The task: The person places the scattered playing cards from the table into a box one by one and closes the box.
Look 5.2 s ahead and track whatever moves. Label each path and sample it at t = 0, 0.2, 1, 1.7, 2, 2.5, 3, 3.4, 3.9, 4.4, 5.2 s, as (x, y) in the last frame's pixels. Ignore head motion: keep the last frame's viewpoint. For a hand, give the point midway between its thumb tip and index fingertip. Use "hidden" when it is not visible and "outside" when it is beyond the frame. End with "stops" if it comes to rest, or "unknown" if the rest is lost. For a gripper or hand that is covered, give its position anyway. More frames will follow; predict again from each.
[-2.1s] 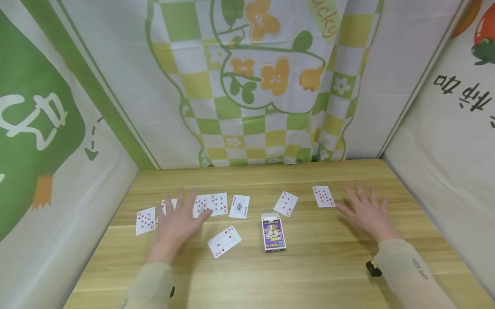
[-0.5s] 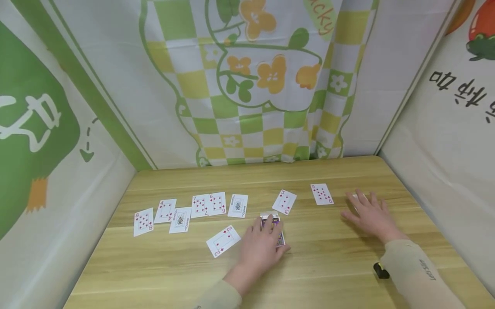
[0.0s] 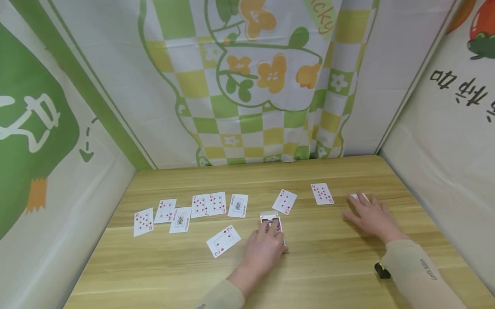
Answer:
purple playing card box: (271, 230) (271, 230) (265, 225) (260, 207) (258, 198) (257, 193) (257, 192) (256, 191) (252, 189) (252, 190) (259, 192)
ace of diamonds card: (360, 203) (360, 203) (360, 203) (361, 205) (362, 205) (362, 204) (362, 209) (361, 208) (364, 202) (353, 188) (322, 181)
left hand: (276, 239) (275, 239) (265, 237) (255, 221) (254, 214) (252, 211) (252, 209) (250, 208) (245, 205) (245, 206) (252, 208)
right hand: (336, 203) (337, 203) (339, 205) (354, 200) (356, 199) (353, 204) (356, 212) (356, 209) (358, 197) (349, 182) (323, 174)

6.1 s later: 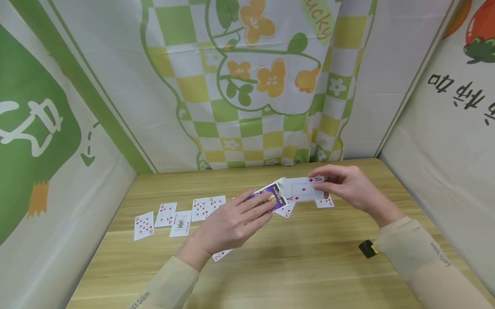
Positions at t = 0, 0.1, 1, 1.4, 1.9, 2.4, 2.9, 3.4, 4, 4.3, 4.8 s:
ace of diamonds card: (305, 189) (304, 190) (303, 193) (303, 193) (292, 195) (289, 196) (286, 195) (284, 194) hidden hidden hidden
right hand: (305, 181) (304, 182) (301, 183) (300, 181) (294, 185) (288, 189) (286, 190) (282, 196) (290, 193) (299, 191) (311, 187)

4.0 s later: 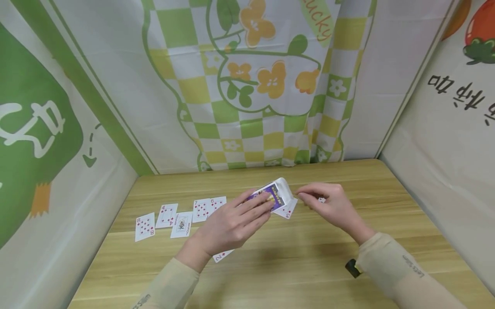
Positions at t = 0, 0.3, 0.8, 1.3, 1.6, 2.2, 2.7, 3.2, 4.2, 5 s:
nine of diamonds card: (322, 200) (322, 200) (322, 200) (323, 198) (322, 197) (322, 197) (322, 201) (325, 202) (327, 186) (316, 184)
right hand: (291, 194) (300, 191) (312, 188) (318, 193) (318, 197) (316, 199) (320, 205) (322, 200) (322, 181) (314, 178)

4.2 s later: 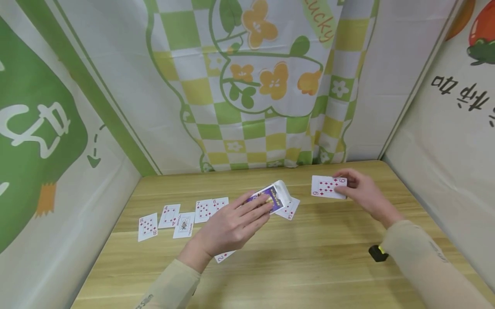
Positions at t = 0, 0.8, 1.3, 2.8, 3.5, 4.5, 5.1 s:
nine of diamonds card: (329, 187) (318, 185) (306, 188) (305, 196) (300, 196) (292, 198) (290, 199)
right hand: (324, 182) (316, 179) (305, 183) (301, 189) (301, 186) (294, 192) (290, 197)

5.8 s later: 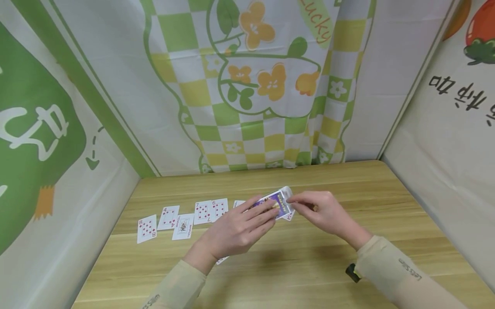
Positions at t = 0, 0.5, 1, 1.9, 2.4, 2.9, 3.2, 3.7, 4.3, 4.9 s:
purple playing card box: (272, 206) (272, 206) (268, 206) (266, 205) (265, 204) (265, 204) (264, 205) (263, 205) stops
three of diamonds card: (289, 215) (289, 215) (289, 215) (287, 212) (289, 213) (297, 214) (302, 218) (308, 217) (309, 213) (309, 204)
right hand: (284, 203) (287, 199) (288, 203) (281, 209) (281, 211) (287, 213) (291, 215) (294, 214) (300, 206) (302, 198)

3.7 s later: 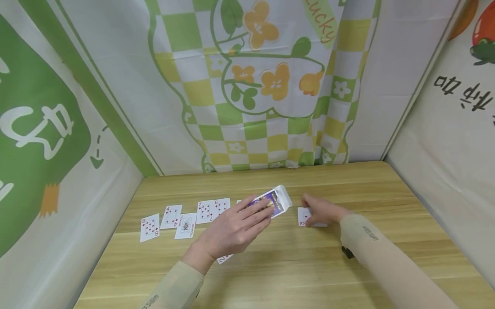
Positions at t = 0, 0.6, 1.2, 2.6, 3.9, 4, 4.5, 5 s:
three of diamonds card: (311, 217) (312, 213) (312, 205) (301, 194) (298, 194) (300, 196) stops
right hand: (297, 215) (302, 207) (305, 198) (299, 189) (297, 188) (296, 189) (294, 189) (290, 185)

